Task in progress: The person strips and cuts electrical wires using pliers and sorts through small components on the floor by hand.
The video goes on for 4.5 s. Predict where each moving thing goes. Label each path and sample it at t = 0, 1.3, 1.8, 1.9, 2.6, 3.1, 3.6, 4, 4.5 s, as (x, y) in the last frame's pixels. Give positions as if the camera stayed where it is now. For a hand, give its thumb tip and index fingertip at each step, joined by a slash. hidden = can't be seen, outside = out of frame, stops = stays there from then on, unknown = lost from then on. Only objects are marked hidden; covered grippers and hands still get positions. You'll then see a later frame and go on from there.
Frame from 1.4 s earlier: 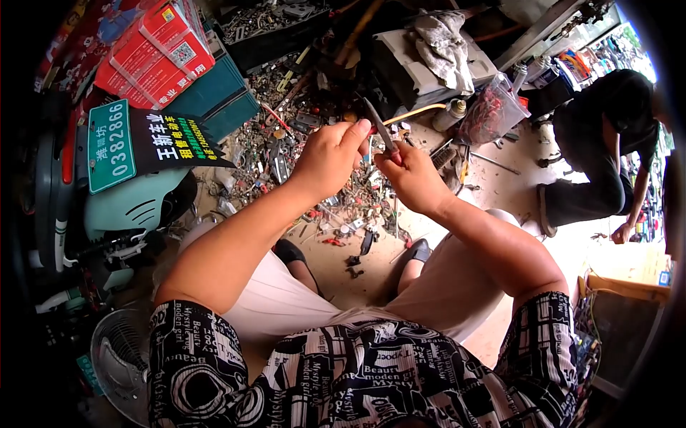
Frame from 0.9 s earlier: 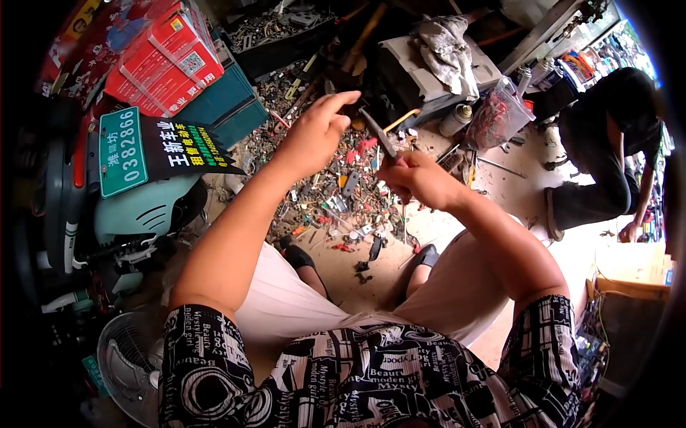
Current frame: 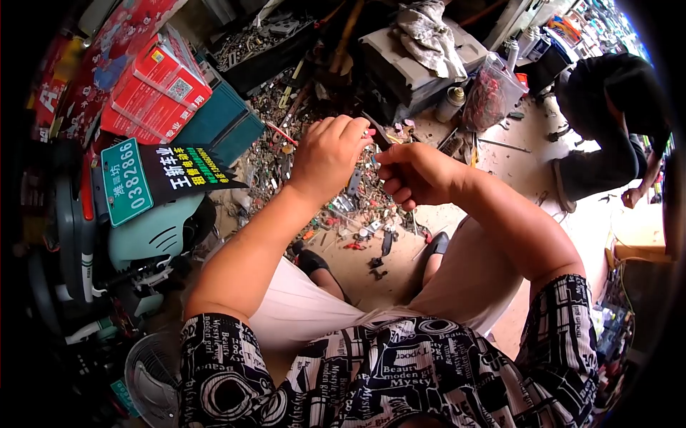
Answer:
red-handled needle-nose pliers: (390, 142) (359, 152) (360, 156) (360, 156) (384, 121) (382, 129) (388, 133) (421, 208) (416, 138)
orange electrical wire: (394, 134) (392, 119) (383, 126) (383, 126) (396, 111) (394, 120) (410, 98) (501, 174) (432, 113)
left hand: (365, 140)/(366, 127) (329, 97)/(351, 115) (341, 96)/(349, 122) (342, 95)/(350, 122) (363, 128)/(356, 106) (365, 124)/(359, 114) (359, 131)/(368, 142) (396, 207)/(406, 229) (366, 152)/(373, 153)
right hand: (378, 159)/(393, 174) (360, 179)/(365, 183) (362, 189)/(376, 184) (362, 190)/(375, 185) (379, 143)/(391, 152) (379, 151)/(390, 160) (394, 148)/(402, 138) (415, 184)/(420, 175) (400, 157)/(414, 161)

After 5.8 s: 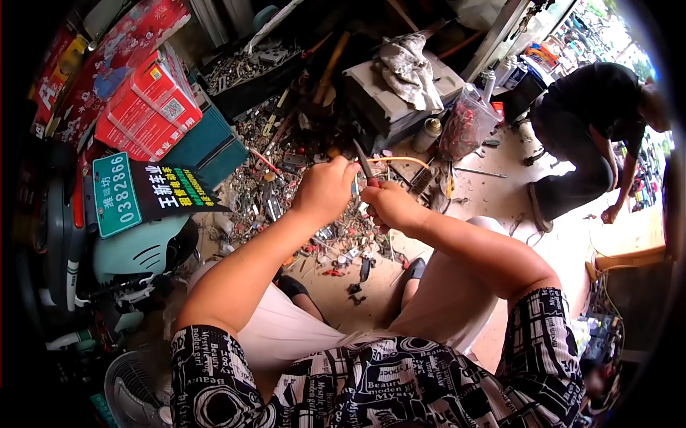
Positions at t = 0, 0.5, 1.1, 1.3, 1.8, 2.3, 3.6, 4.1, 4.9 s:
orange electrical wire: (397, 158) (405, 141) (392, 137) (391, 137) (383, 136) (382, 140) (374, 149) (372, 150) (371, 161)
left hand: (357, 166)/(344, 172) (342, 164)/(332, 196) (347, 168)/(348, 175) (337, 157)/(349, 183) (350, 164)/(340, 157) (334, 157)/(348, 176) (348, 175)/(349, 169) (344, 174)/(347, 173) (342, 170)/(340, 168)
right hand: (362, 194)/(366, 205) (377, 187)/(383, 172) (372, 192)/(385, 194) (373, 189)/(385, 188) (369, 189)/(379, 190) (368, 192)/(378, 194) (368, 198)/(370, 208) (360, 202)/(368, 207) (364, 197)/(366, 188)

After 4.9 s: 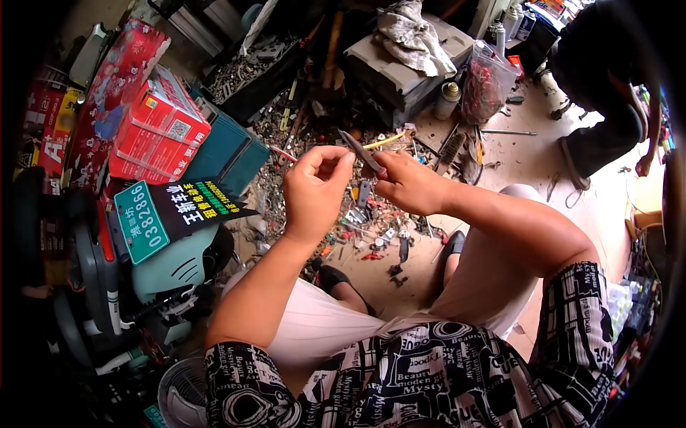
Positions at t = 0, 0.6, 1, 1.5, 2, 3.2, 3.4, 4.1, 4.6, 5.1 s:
red-handled needle-nose pliers: (373, 164) (388, 139) (382, 158) (375, 173) (369, 181) (402, 120) (400, 121) (372, 167) (374, 163) (377, 163)
orange electrical wire: (381, 142) (355, 148) (358, 157) (346, 164) (333, 168) (387, 97) (400, 103) (382, 99) (403, 118) (407, 121)
left hand: (349, 158)/(347, 156) (329, 149)/(330, 140) (344, 157)/(343, 139) (327, 145)/(321, 139) (316, 142)/(305, 132) (376, 175)/(372, 166) (360, 162)/(362, 158) (344, 150)/(345, 149) (358, 162)/(355, 162) (359, 163)/(356, 157)
right hand: (381, 181)/(382, 171) (375, 159)/(377, 147) (373, 175)/(376, 170) (361, 191)/(385, 203) (362, 202)/(390, 204) (378, 130)/(371, 145) (376, 135)/(373, 151) (374, 191)/(369, 194) (380, 188)/(377, 196) (380, 188)/(380, 197)

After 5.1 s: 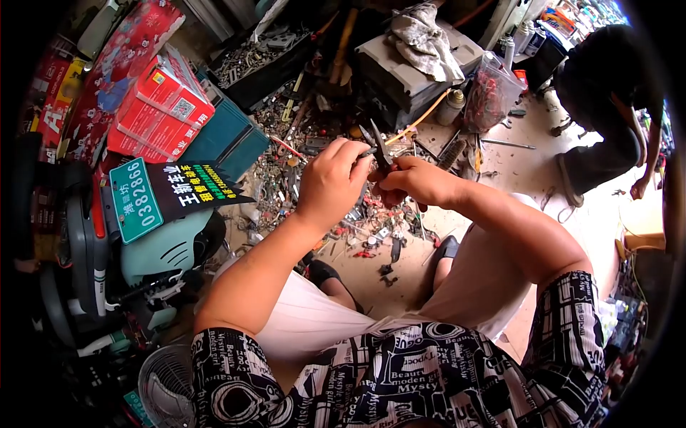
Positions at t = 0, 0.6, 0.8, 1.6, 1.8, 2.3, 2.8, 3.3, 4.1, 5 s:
red-handled needle-nose pliers: (384, 159) (379, 168) (375, 171) (380, 130) (389, 124) (402, 104) (397, 112) (395, 114) (397, 116) (396, 122)
orange electrical wire: (418, 121) (404, 118) (401, 119) (404, 75) (405, 81) (441, 59) (429, 59) (431, 58) (435, 64) (433, 72)
left hand: (367, 157)/(365, 151) (372, 159)/(371, 160) (372, 160)/(371, 165) (374, 111)/(373, 123) (381, 103)/(382, 115) (400, 116)/(388, 97) (385, 98)/(370, 97) (360, 91)/(372, 124) (386, 120)/(368, 119) (363, 102)/(370, 134)
right hand: (384, 184)/(383, 193) (379, 185)/(392, 191) (379, 187)/(392, 191) (378, 153)/(384, 145) (383, 148)/(393, 147) (391, 118)/(386, 124) (388, 130)/(399, 143) (399, 128)/(410, 137) (394, 138)/(408, 148) (398, 143)/(407, 147)

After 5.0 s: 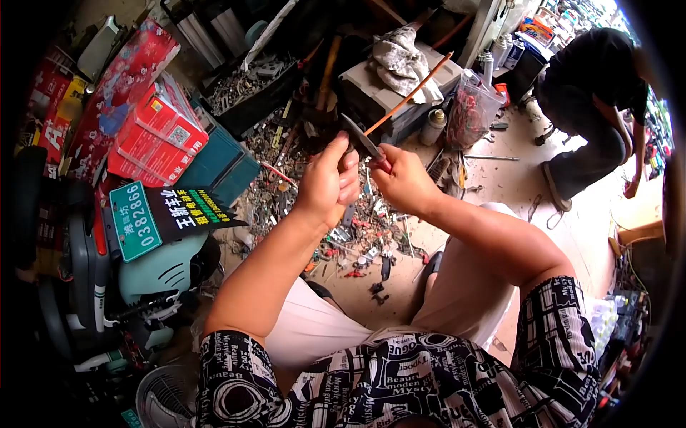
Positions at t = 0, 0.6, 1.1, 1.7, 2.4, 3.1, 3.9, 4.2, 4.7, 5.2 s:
red-handled needle-nose pliers: (373, 150) (378, 147) (373, 150) (391, 171) (374, 146) (381, 158) stops
orange electrical wire: (405, 101) (396, 99) (385, 112) (434, 124) (386, 105) (402, 100) (398, 102) (398, 100) (387, 112) (371, 128)
left hand: (340, 134)/(347, 164) (350, 146)/(360, 158) (345, 137)/(347, 159) (364, 173)/(357, 203) (351, 140)/(349, 152) (343, 151)/(364, 172) (348, 157)/(354, 170) (357, 153)/(361, 161) (345, 150)/(357, 166) (346, 148)/(352, 157)
right hand: (375, 169)/(384, 172) (379, 159)/(400, 162) (368, 170)/(378, 175) (395, 167)/(385, 155) (364, 163)/(378, 170) (385, 167)/(394, 162) (373, 171)/(395, 173) (372, 169)/(391, 175) (369, 179)/(379, 188) (377, 175)/(388, 201)

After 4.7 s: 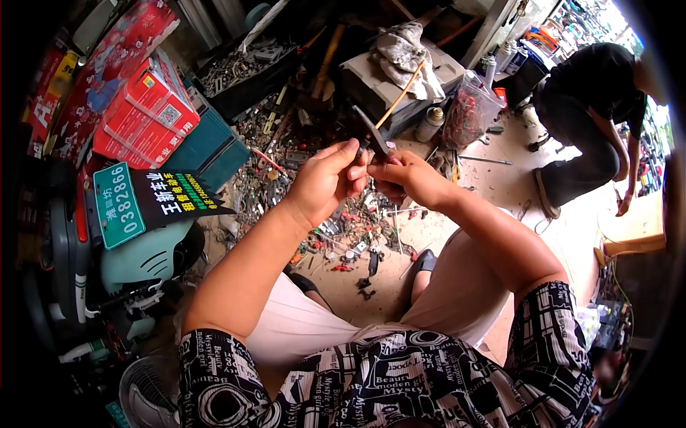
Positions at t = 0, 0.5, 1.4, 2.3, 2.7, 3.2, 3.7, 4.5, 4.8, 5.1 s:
red-handled needle-nose pliers: (384, 149) (387, 150) (381, 163) (377, 173) (376, 173) (363, 218) (361, 228) (380, 217) (402, 187) (416, 208)
orange electrical wire: (397, 104) (380, 118) (377, 130) (380, 126) (378, 127) (348, 160) (345, 173) (325, 167) (293, 161) (232, 167)
left hand: (350, 139)/(362, 158) (351, 137)/(357, 147) (364, 177)/(363, 174) (360, 164)/(360, 170) (356, 163)/(358, 168) (338, 139)/(348, 141) (343, 146)/(348, 150) (330, 142)/(329, 146) (303, 132)/(300, 135) (233, 128)/(234, 124)
right hand: (371, 172)/(381, 182) (383, 167)/(393, 196) (379, 179)/(391, 205) (371, 190)/(385, 208) (371, 188)/(384, 211) (372, 239)/(381, 242) (378, 246)/(378, 243) (394, 225)/(402, 228) (409, 199)/(415, 202) (427, 193)/(430, 194)

